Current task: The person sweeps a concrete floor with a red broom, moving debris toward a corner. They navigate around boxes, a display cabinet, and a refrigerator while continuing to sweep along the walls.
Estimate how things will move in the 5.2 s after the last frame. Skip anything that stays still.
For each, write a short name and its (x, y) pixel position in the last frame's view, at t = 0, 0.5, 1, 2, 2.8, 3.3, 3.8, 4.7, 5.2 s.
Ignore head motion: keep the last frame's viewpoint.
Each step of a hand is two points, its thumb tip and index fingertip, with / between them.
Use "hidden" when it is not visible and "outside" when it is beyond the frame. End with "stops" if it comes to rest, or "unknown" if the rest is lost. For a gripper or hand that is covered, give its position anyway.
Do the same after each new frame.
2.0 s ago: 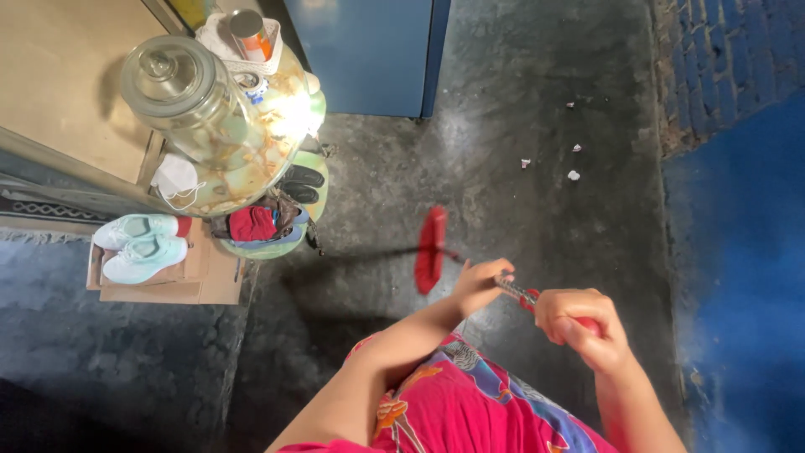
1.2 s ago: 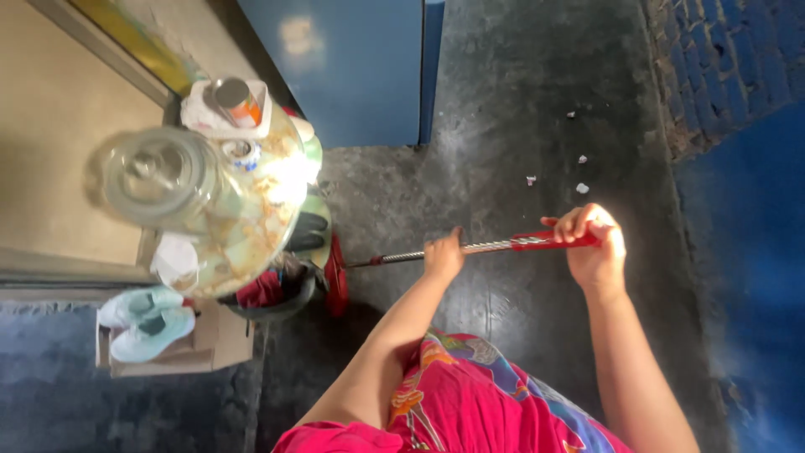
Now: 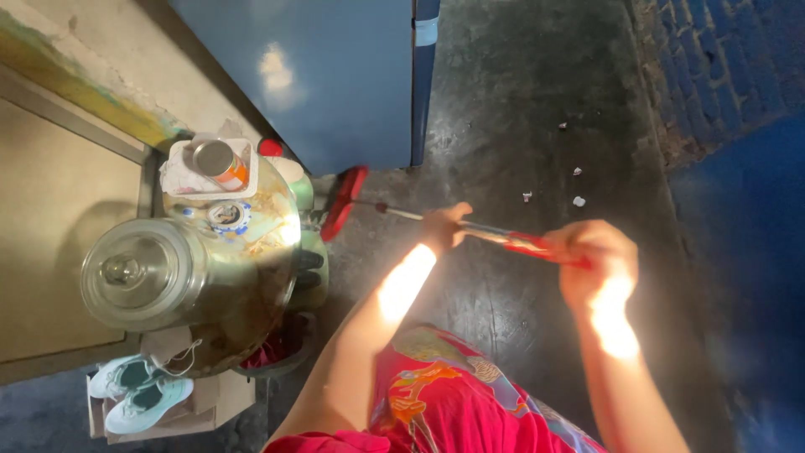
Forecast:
red broom: (463, 226) (512, 237) (504, 321) (555, 416) (517, 343) outside (486, 440) outside outside
left hand: (457, 231)/(468, 214) (523, 245)/(527, 238) (517, 317)/(519, 307) (555, 392)/(556, 378) (514, 346)/(519, 343) (452, 451)/(464, 450) (466, 418)/(475, 417) outside outside
right hand: (589, 252)/(578, 265) (591, 265)/(576, 298) (675, 321)/(638, 340) outside outside outside outside outside outside

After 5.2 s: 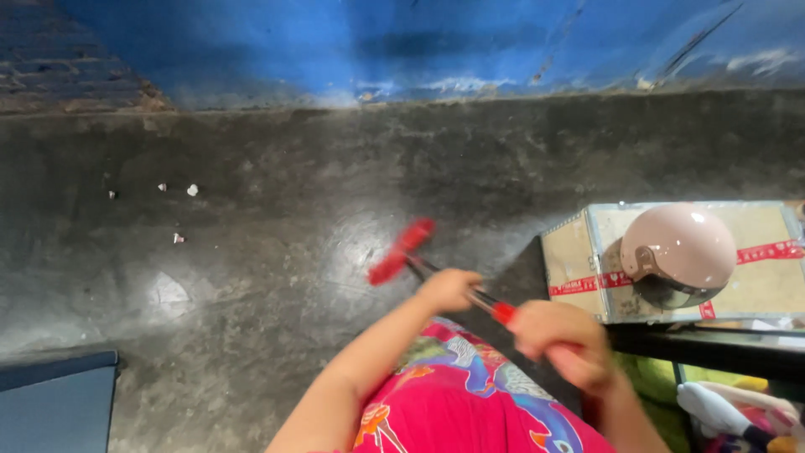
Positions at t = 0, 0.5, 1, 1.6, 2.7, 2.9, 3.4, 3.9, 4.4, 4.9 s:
red broom: (475, 296) (511, 234) (449, 190) (548, 107) (642, 9) (572, 46) outside (539, 17) (467, 10) outside
left hand: (471, 300)/(474, 296) (500, 255)/(497, 249) (447, 210)/(444, 206) (536, 144)/(528, 141) (624, 65)/(615, 64) (552, 97)/(549, 93) (662, 27)/(659, 15) (530, 65)/(526, 62) (472, 41)/(461, 41) (492, 11)/(489, 6)
right hand: (546, 354)/(528, 363) (659, 248)/(658, 266) (494, 171)/(486, 188) (683, 51)/(695, 65) outside outside outside outside outside outside

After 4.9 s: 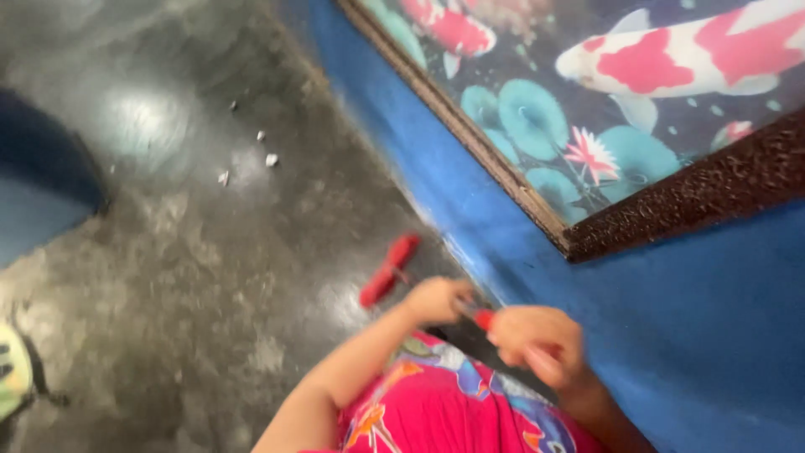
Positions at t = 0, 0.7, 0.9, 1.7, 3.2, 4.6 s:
red broom: (463, 306) (541, 328) (500, 332) (400, 307) (309, 167) (249, 137)
left hand: (460, 311)/(465, 304) (529, 317)/(529, 299) (494, 323)/(500, 291) (420, 301)/(413, 270) (323, 180)/(305, 151) (288, 162)/(295, 154)
right hand: (515, 347)/(502, 360) (673, 346)/(654, 351) (575, 339)/(557, 348) (486, 308)/(468, 306) (314, 136)/(334, 148) (215, 125)/(240, 125)

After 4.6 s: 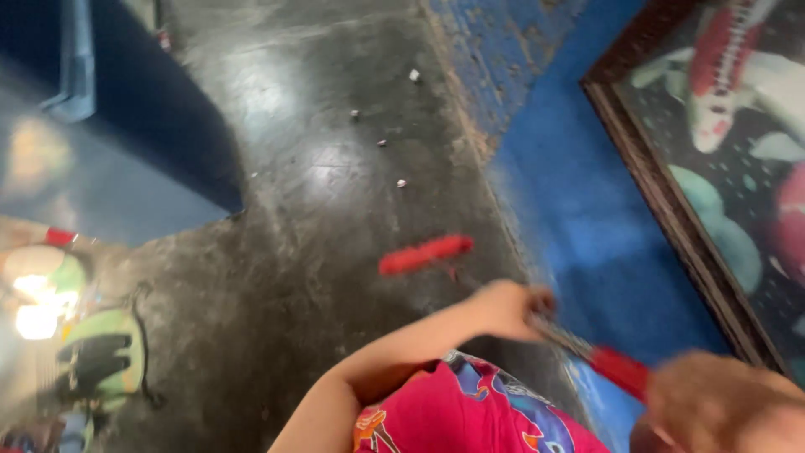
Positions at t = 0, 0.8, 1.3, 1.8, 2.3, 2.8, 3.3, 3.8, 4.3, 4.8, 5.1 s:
red broom: (543, 327) (449, 253) (608, 433) (507, 288) (568, 311) (458, 230) (532, 250) (455, 176) (568, 160) (517, 118) (593, 120)
left hand: (541, 332)/(541, 313) (453, 280)/(457, 270) (593, 450)/(590, 432) (498, 304)/(501, 299) (555, 331)/(553, 314) (464, 270)/(465, 263) (537, 282)/(533, 272) (467, 218)/(470, 207) (554, 207)/(565, 186) (514, 148)/(519, 129) (575, 142)/(567, 129)
right hand: (656, 445)/(667, 431) (494, 345)/(483, 348) outside (551, 365)/(545, 368) (710, 395)/(655, 394) (505, 303)/(496, 302) (655, 267)/(612, 285) (491, 222)/(480, 230) (701, 93)/(672, 134) (588, 127)/(587, 137) (778, 35)/(745, 62)

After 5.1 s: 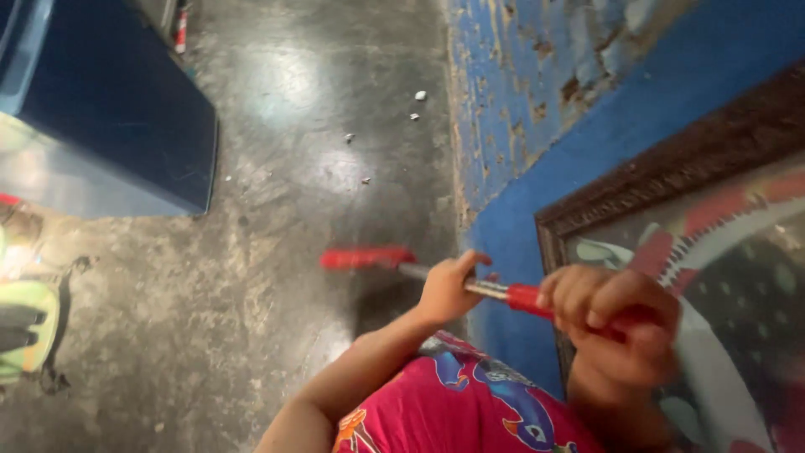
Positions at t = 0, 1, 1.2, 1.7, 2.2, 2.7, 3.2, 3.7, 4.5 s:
red broom: (475, 286) (415, 324) (349, 333) (327, 283) (343, 322) (342, 263) (372, 243) (375, 200) (330, 178)
left hand: (488, 281)/(484, 264) (425, 326)/(429, 299) (370, 335)/(375, 313) (369, 277)/(365, 266) (375, 324)/(385, 296) (378, 255)/(376, 242) (399, 257)/(395, 231) (392, 213)/(390, 192) (349, 206)/(349, 194)
right hand: (611, 314)/(584, 320) (603, 378)/(551, 325) (438, 269)/(418, 282) (315, 381)/(334, 372) (409, 269)/(396, 288) (331, 322)/(351, 322) (463, 165)/(441, 192) (394, 164)/(399, 186) (373, 86)/(369, 110)

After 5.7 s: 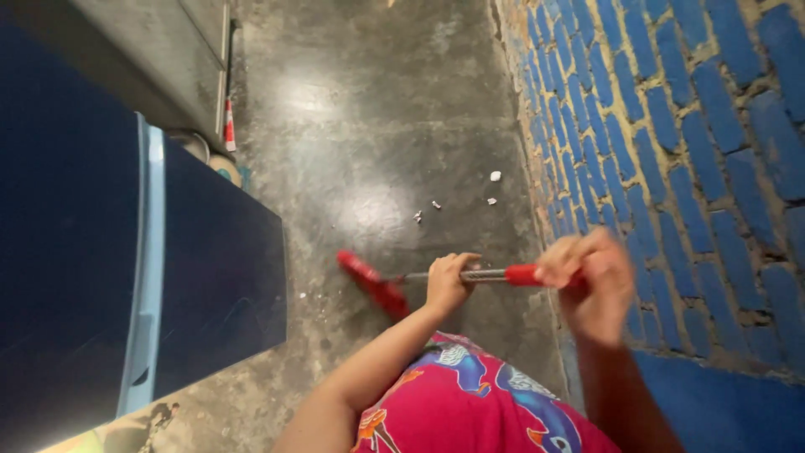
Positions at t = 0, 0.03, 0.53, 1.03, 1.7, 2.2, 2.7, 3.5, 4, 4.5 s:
red broom: (465, 276) (465, 274) (533, 304) (521, 370) outside (519, 338) outside (529, 235) (626, 313) (546, 184)
left hand: (479, 272)/(480, 255) (480, 267)/(479, 253) (524, 308)/(529, 296) (507, 372)/(536, 367) outside (512, 369)/(515, 361) outside (528, 281)/(534, 272) (601, 330)/(612, 311) (549, 225)/(555, 210)
right hand: (587, 254)/(569, 270) (572, 262)/(557, 277) (674, 433)/(634, 420) outside outside outside outside (591, 329)/(576, 333) outside/(742, 366) (657, 245)/(643, 253)

